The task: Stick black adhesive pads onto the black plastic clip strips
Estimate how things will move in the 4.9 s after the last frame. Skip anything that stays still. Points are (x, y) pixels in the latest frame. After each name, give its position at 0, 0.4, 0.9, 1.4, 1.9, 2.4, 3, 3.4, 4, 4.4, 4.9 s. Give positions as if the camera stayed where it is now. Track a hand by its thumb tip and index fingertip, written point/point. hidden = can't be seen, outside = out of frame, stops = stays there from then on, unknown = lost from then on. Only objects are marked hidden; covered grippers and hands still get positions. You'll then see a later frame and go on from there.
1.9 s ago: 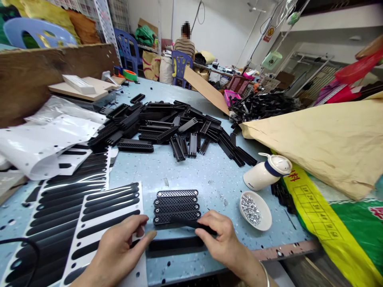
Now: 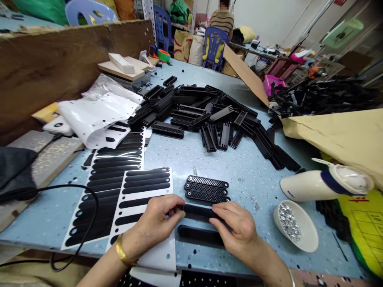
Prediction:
left hand: (182, 210)/(187, 211) (181, 211)/(188, 206) (182, 210)/(186, 208) (184, 210)/(192, 211) (184, 209)/(192, 209) (185, 209)/(191, 209) (190, 210)/(190, 199) (191, 210)/(195, 206) (191, 212)/(196, 210) stops
right hand: (215, 217)/(208, 212) (214, 217)/(208, 213) (214, 215)/(208, 212) (212, 214)/(207, 211) (214, 216)/(209, 206) (216, 217)/(210, 206) (232, 215)/(226, 209) (221, 220)/(222, 207) (221, 213)/(223, 211) (222, 212)/(223, 212) (218, 210)/(213, 207)

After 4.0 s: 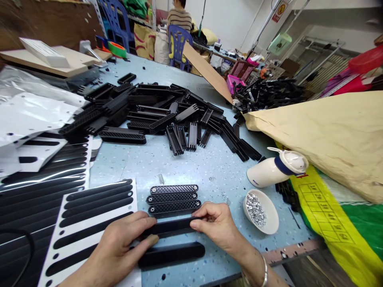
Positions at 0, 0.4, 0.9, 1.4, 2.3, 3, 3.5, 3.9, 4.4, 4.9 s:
black adhesive pad: (169, 226) (168, 226) (171, 227) (172, 229) (162, 235) (176, 241) (176, 241) (176, 241) (176, 241) (178, 232)
black adhesive pad: (75, 258) (75, 258) (75, 258) (75, 258) (75, 258) outside outside (182, 247) (175, 273) (202, 224)
black plastic clip strip: (169, 229) (168, 229) (171, 230) (172, 232) (162, 237) (176, 243) (176, 243) (176, 243) (176, 243) (178, 234)
short white backing sheet with black pads: (95, 239) (95, 239) (95, 239) (95, 239) (95, 239) outside (92, 285) (91, 274) (90, 259) (90, 259)
left hand: (154, 235)/(161, 230) (154, 234)/(160, 231) (154, 234)/(160, 232) (153, 237)/(161, 234) outside outside outside unknown
right hand: (192, 224)/(194, 221) (192, 222)/(193, 223) (186, 223)/(181, 220) (179, 220)/(181, 234) (161, 240)/(153, 237) outside outside (166, 264)/(159, 250) (201, 279)/(192, 271) (209, 234)/(204, 230)

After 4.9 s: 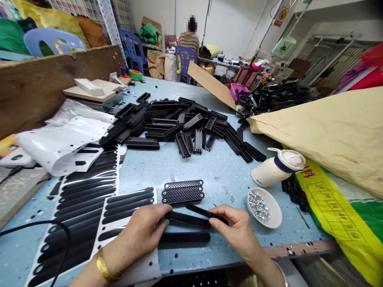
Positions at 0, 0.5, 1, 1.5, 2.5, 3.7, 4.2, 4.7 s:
black adhesive pad: (206, 213) (198, 197) (184, 202) (177, 203) stops
black plastic clip strip: (183, 199) (181, 201) (185, 208) (182, 208) stops
left hand: (165, 220)/(174, 215) (162, 203)/(164, 201) (162, 208)/(168, 205) (162, 208)/(168, 206) (162, 208)/(168, 207) (163, 206)/(168, 204) stops
right hand: (212, 221)/(208, 217) (205, 200)/(202, 196) (199, 205)/(195, 201) (193, 205)/(188, 201) stops

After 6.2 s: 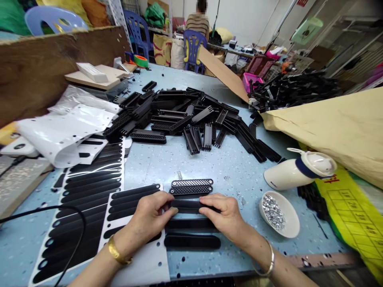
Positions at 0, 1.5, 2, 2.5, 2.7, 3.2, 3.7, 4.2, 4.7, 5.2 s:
right hand: (202, 207)/(197, 202) (208, 211)/(200, 210) (205, 211)/(198, 209) stops

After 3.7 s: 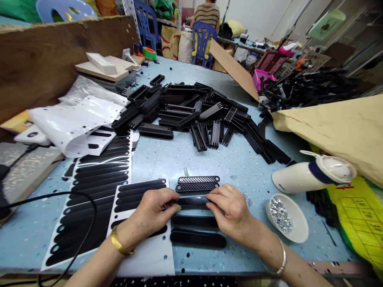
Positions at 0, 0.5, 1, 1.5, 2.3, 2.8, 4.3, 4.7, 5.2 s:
right hand: (211, 202)/(204, 201) (209, 201)/(205, 203) (209, 202)/(205, 205) (208, 203)/(204, 203) (215, 204)/(205, 203) (216, 205)/(209, 205) (218, 201)/(218, 204) (219, 194)/(224, 207) (215, 193)/(217, 205)

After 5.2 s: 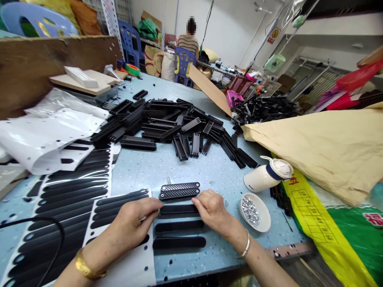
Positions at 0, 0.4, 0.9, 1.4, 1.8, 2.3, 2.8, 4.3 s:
black adhesive pad: (142, 239) (142, 239) (142, 239) outside (157, 205) (161, 241) (176, 213) (177, 205)
black plastic clip strip: (180, 194) (180, 194) (180, 194) (180, 194) (180, 194) (180, 194) (180, 194) (177, 208)
short white backing sheet with black pads: (119, 239) (119, 239) (109, 268) outside (123, 266) (115, 250) stops
right hand: (196, 198)/(199, 210) (229, 192)/(225, 193) outside outside (145, 223)/(147, 215) (153, 255)/(148, 246) (190, 216)/(183, 212) (189, 203)/(185, 199)

